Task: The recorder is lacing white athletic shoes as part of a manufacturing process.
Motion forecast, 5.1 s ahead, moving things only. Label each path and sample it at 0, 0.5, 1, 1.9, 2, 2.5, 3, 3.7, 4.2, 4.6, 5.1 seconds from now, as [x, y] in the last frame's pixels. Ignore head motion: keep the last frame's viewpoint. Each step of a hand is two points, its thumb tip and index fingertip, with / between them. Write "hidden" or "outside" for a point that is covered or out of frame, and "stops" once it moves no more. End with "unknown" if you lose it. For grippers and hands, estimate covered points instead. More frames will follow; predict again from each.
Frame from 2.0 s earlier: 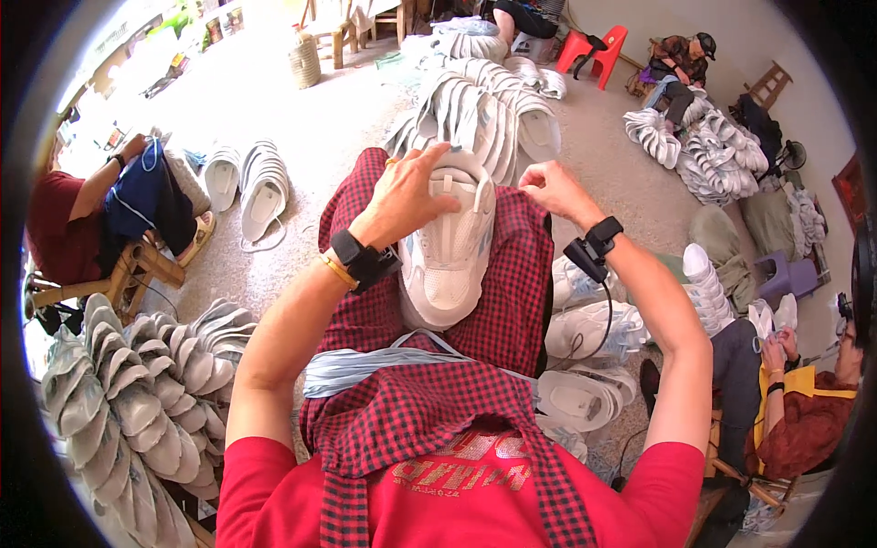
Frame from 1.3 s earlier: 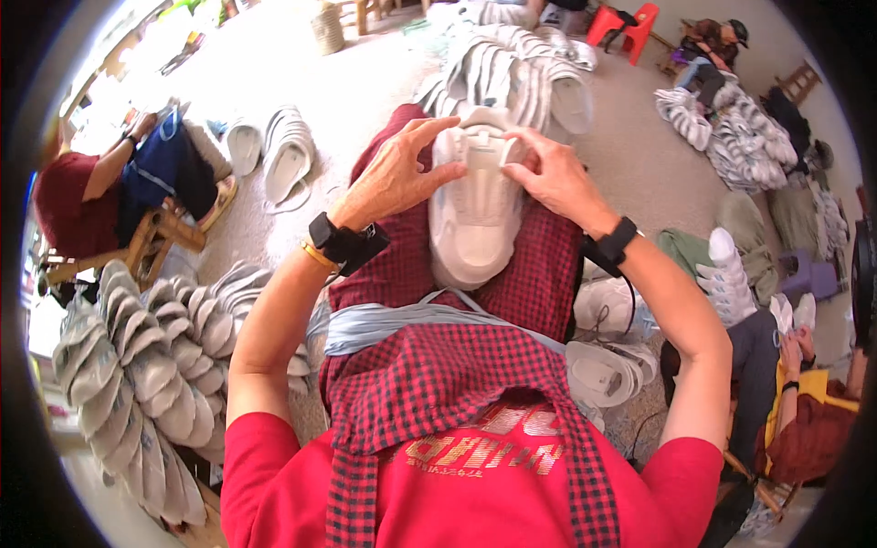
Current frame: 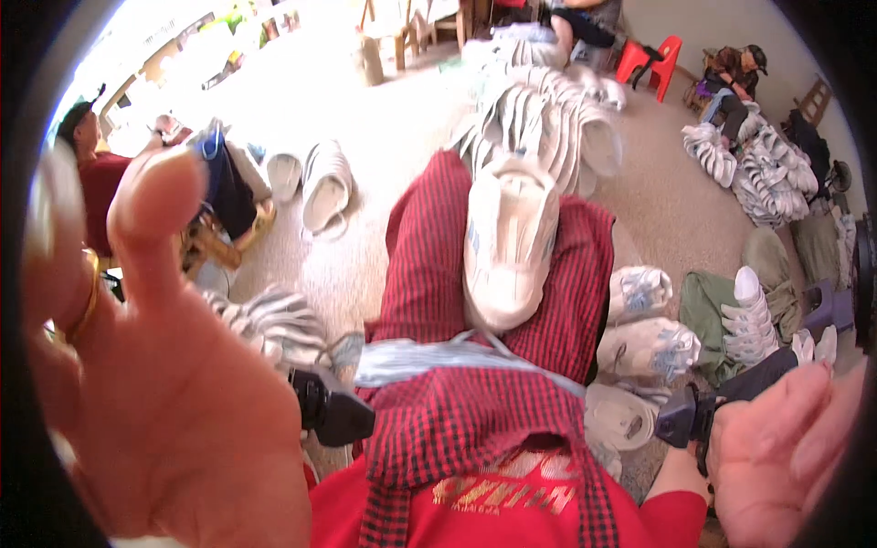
light blue shoelace: hidden hidden hidden hidden hidden [467, 341] [533, 192] [573, 311] [550, 310] [518, 306] [547, 261]
left hand: [311, 423]/[359, 218] [249, 486]/[274, 268] unknown

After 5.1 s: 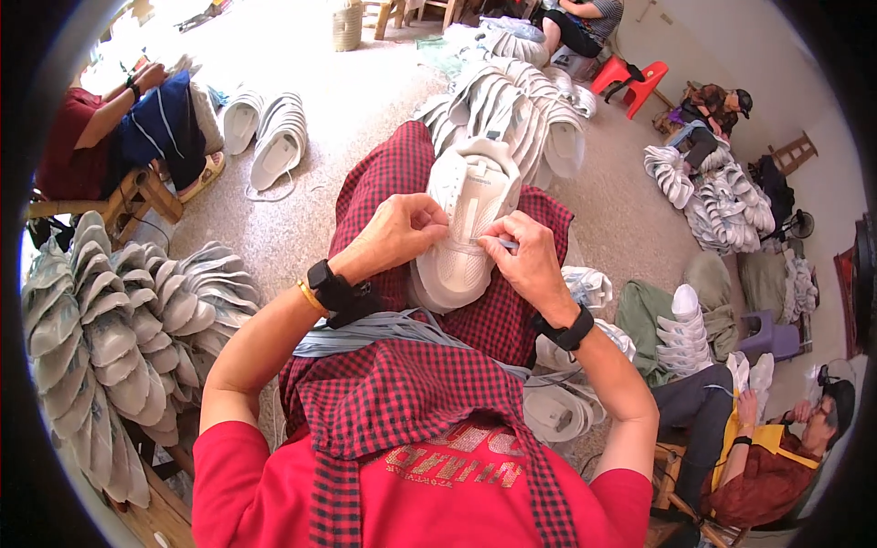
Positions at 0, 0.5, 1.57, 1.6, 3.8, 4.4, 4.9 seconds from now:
light blue shoelace: [499, 242] [494, 246] [474, 248] [474, 246] [584, 370] [442, 224] [472, 243]
right hand: [482, 244]/[490, 238] [481, 243]/[492, 240] [472, 244]/[477, 242] [472, 244]/[477, 242] [795, 361]/[798, 352] [787, 371]/[792, 358] [576, 256]/[575, 256]

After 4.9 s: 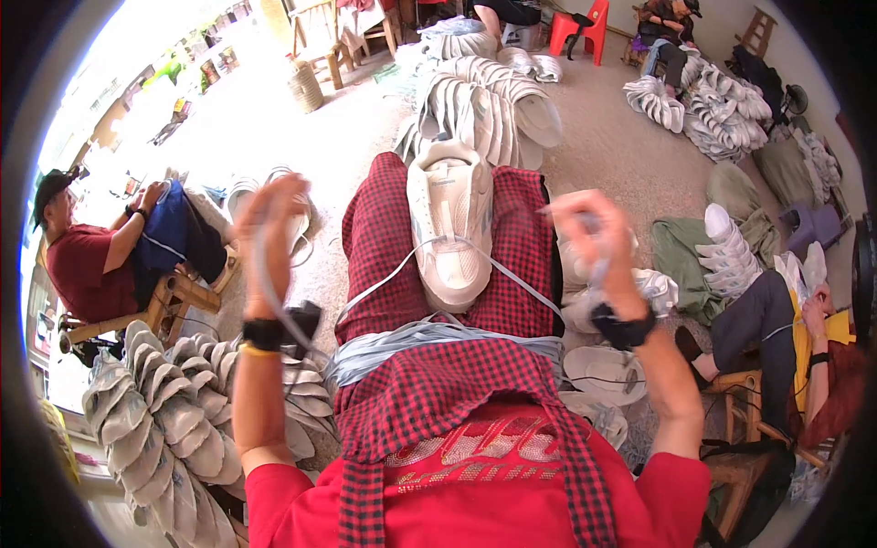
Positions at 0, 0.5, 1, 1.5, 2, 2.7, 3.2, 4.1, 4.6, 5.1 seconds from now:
white athletic shoe upper: [451, 226] [450, 228] [455, 225] [458, 224] [465, 223] [471, 227] [465, 226] [461, 220] [466, 226] [452, 228]
light blue shoelace: [449, 240] [453, 242] [452, 245] [454, 244] [489, 279] [445, 254] [453, 247] [448, 249] [469, 246] [472, 243]
left hand: [288, 193]/[295, 178] [423, 244]/[426, 241] [425, 251]/[423, 249] [426, 251]/[425, 245] [439, 252]/[458, 227] [439, 237]/[454, 228] [440, 250]/[449, 238] [439, 238]/[448, 222] [458, 234]/[457, 224] [444, 232]/[436, 230]
right hand: [559, 214]/[558, 214] [482, 243]/[487, 236] [481, 243]/[483, 234] [480, 243]/[487, 234] [495, 233]/[470, 216] [505, 233]/[486, 225] [496, 245]/[489, 229] [509, 220]/[489, 223] [485, 226]/[493, 218] [470, 168]/[475, 179]

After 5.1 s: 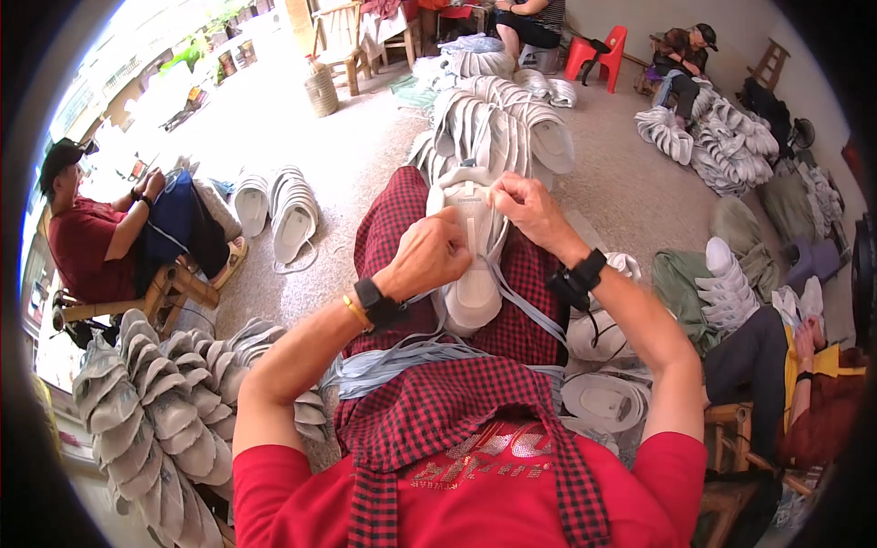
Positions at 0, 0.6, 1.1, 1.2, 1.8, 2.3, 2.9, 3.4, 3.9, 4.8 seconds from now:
light blue shoelace: [488, 267] [495, 266] [490, 264] [489, 264] [485, 253] [482, 270] [478, 262] [475, 259] [461, 253] [462, 251]
left hand: [462, 254]/[453, 251] [470, 216]/[480, 211] [460, 230]/[462, 232] [461, 231]/[463, 234] [465, 224]/[477, 232] outside outside outside [438, 267]/[432, 255] [436, 254]/[437, 245]
right hand: [493, 193]/[496, 204] [496, 210]/[493, 209] [498, 208]/[504, 207] [497, 207]/[503, 205] [488, 208]/[490, 196] [481, 203]/[488, 197] [478, 199]/[474, 189] [442, 147]/[433, 173] [472, 154]/[471, 169] [480, 147]/[476, 168]

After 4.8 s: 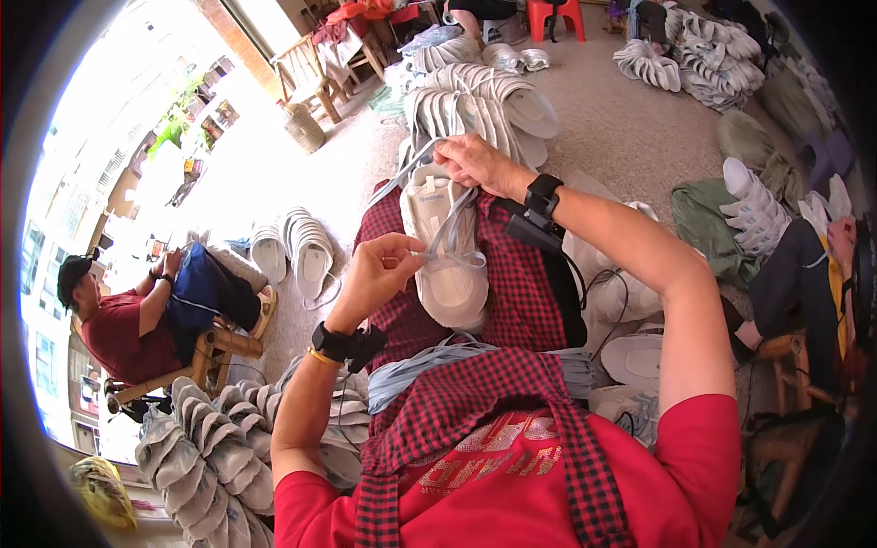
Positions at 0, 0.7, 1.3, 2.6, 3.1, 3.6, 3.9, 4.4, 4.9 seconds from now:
light blue shoelace: [447, 251] [445, 250] [447, 252] [455, 220] [449, 250] [439, 238] [451, 242] stops
left hand: [420, 261]/[421, 252] [423, 266]/[417, 268] [424, 270]/[419, 254] [456, 263]/[449, 252] [461, 315]/[461, 288] [453, 290]/[458, 276] [442, 260]/[442, 254] [442, 266]/[438, 259] [461, 286]/[449, 266]
right hand: [434, 145]/[438, 166] [435, 146]/[441, 167] [440, 147]/[444, 167] [433, 149]/[438, 172] [436, 153]/[439, 166] [347, 128]/[362, 129] [415, 191]/[431, 193] [468, 248]/[477, 239] [473, 241]/[473, 231]

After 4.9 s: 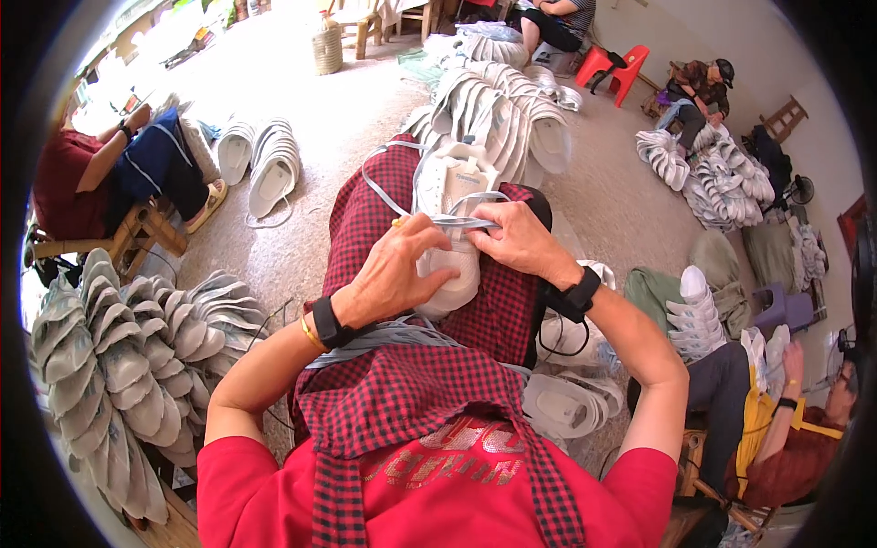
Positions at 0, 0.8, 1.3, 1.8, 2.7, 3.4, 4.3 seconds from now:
light blue shoelace: [456, 222] [458, 214] [474, 216] [498, 224] [447, 228] stops
left hand: [444, 271]/[442, 247] [446, 286]/[458, 275] [428, 222]/[436, 219] [435, 239]/[432, 233] [254, 169]/[267, 167] [420, 221]/[411, 221] [330, 219]/[334, 212]
right hand: [474, 234]/[475, 225] [435, 44]/[433, 51] outside/[493, 14] unknown

